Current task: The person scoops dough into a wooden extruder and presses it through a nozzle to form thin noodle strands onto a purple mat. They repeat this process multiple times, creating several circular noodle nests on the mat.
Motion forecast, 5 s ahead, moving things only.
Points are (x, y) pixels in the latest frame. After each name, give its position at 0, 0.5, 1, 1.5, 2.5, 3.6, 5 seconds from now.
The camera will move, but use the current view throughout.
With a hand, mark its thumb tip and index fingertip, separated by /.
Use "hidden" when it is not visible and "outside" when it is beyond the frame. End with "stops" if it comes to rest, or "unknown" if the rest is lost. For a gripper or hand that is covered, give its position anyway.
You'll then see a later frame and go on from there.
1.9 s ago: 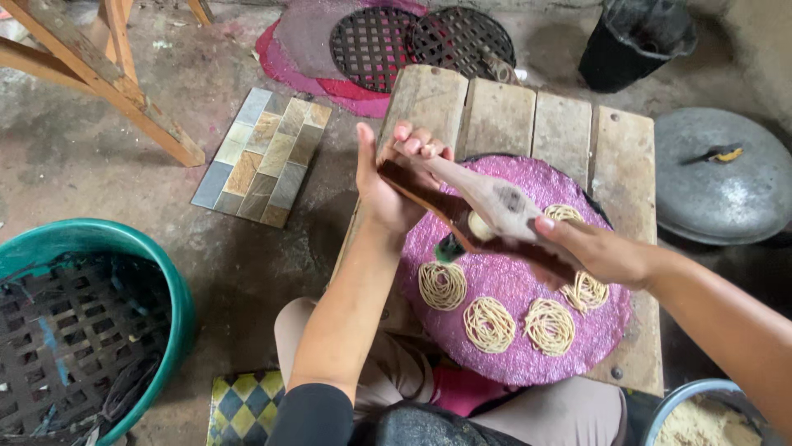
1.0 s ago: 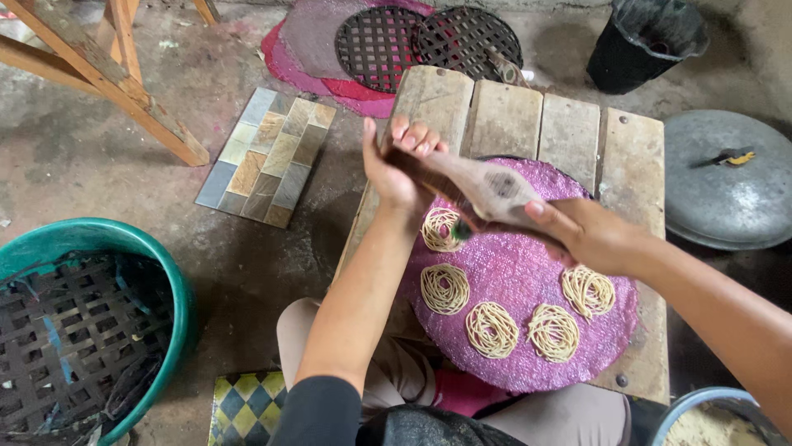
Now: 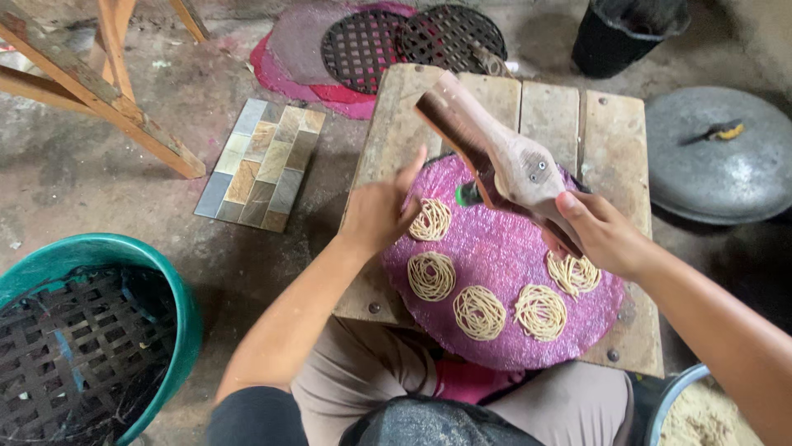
wooden noodle press: (517, 173) (525, 229) (527, 225) (560, 224) (594, 251) (341, 294) (445, 383)
left hand: (441, 186)/(441, 150) (410, 147)/(441, 174) (414, 144)/(439, 167) (474, 164)/(510, 181) (485, 259)/(510, 215) (379, 304)/(384, 285) (416, 358)/(422, 348)
right hand: (560, 193)/(544, 227) (566, 244)/(566, 258) (566, 237)/(563, 262) (609, 238)/(596, 266) (620, 320)/(603, 293) (533, 267)/(504, 254) outside/(603, 445)

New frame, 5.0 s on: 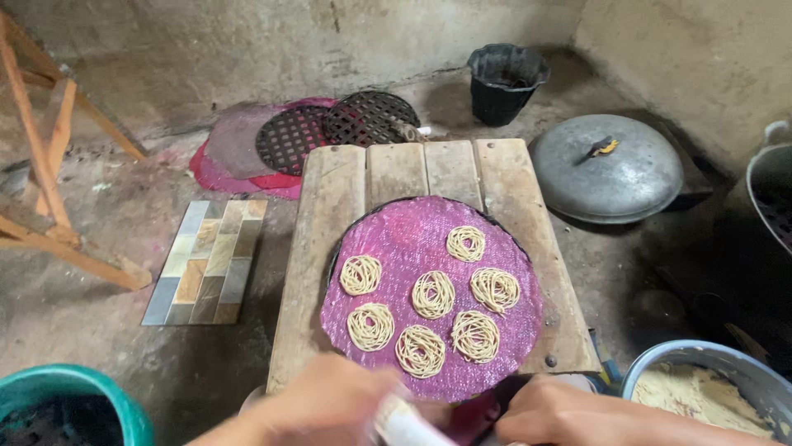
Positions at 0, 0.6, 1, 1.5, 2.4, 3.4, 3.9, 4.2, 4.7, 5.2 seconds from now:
wooden noodle press: (402, 424) (445, 313) (436, 304) (469, 326) (448, 361) (421, 287) (368, 233) (378, 255) (376, 248) (351, 235)
wooden dough spatula: outside outside outside outside outside (496, 275) (427, 236) (434, 241) (439, 230) (459, 236)
left hand: (377, 409)/(383, 398) (451, 357)/(458, 333) (449, 315)/(430, 280) (478, 349)/(475, 318) (446, 411)/(456, 402) (431, 313)/(422, 264) (383, 262)/(371, 215) (397, 280)/(395, 234) (378, 270)/(361, 214) (381, 249)/(369, 223)
right hand: outside/(543, 437) (550, 403)/(544, 294) (504, 333)/(519, 310) (579, 402)/(563, 360) outside/(700, 438) (534, 280)/(514, 264) (506, 251)/(470, 216) (514, 236)/(474, 220) (548, 256)/(506, 222) (500, 264)/(473, 233)

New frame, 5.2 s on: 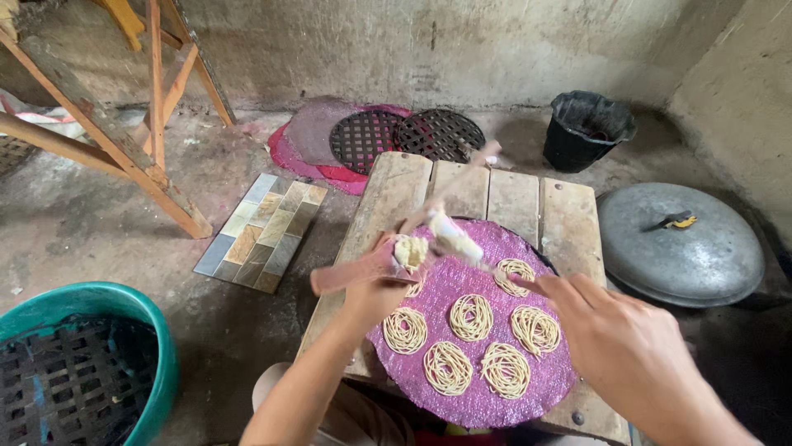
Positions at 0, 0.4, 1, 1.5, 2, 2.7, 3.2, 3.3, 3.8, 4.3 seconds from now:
wooden noodle press: (408, 250) (423, 245) (436, 259) (530, 379) (504, 398) (653, 404) (609, 357) (588, 342) (466, 326) (449, 296)
round tray with purple mat: (470, 322) (470, 322) (470, 322) (470, 322) (470, 322) (462, 320) (437, 322) (438, 339) (465, 340) (465, 340)
wooden dough spatula: (522, 282) (477, 306) outside hidden hidden hidden hidden hidden hidden hidden
left hand: (434, 271)/(427, 243) (439, 271)/(410, 206) (442, 289)/(443, 280) (501, 423)/(514, 395) (486, 413)/(492, 390) (429, 221)/(424, 222) (335, 290)/(330, 272) (338, 321)/(330, 298) (349, 242)/(414, 218) (348, 230)/(368, 231)
right hand: (552, 319)/(531, 281) (501, 344)/(489, 307) (743, 426)/outside (631, 384)/(674, 303) outside/(570, 339) outside/(577, 396) (579, 434)/(571, 386) (575, 425)/(567, 379) (534, 353)/(490, 376) (490, 309)/(494, 347)

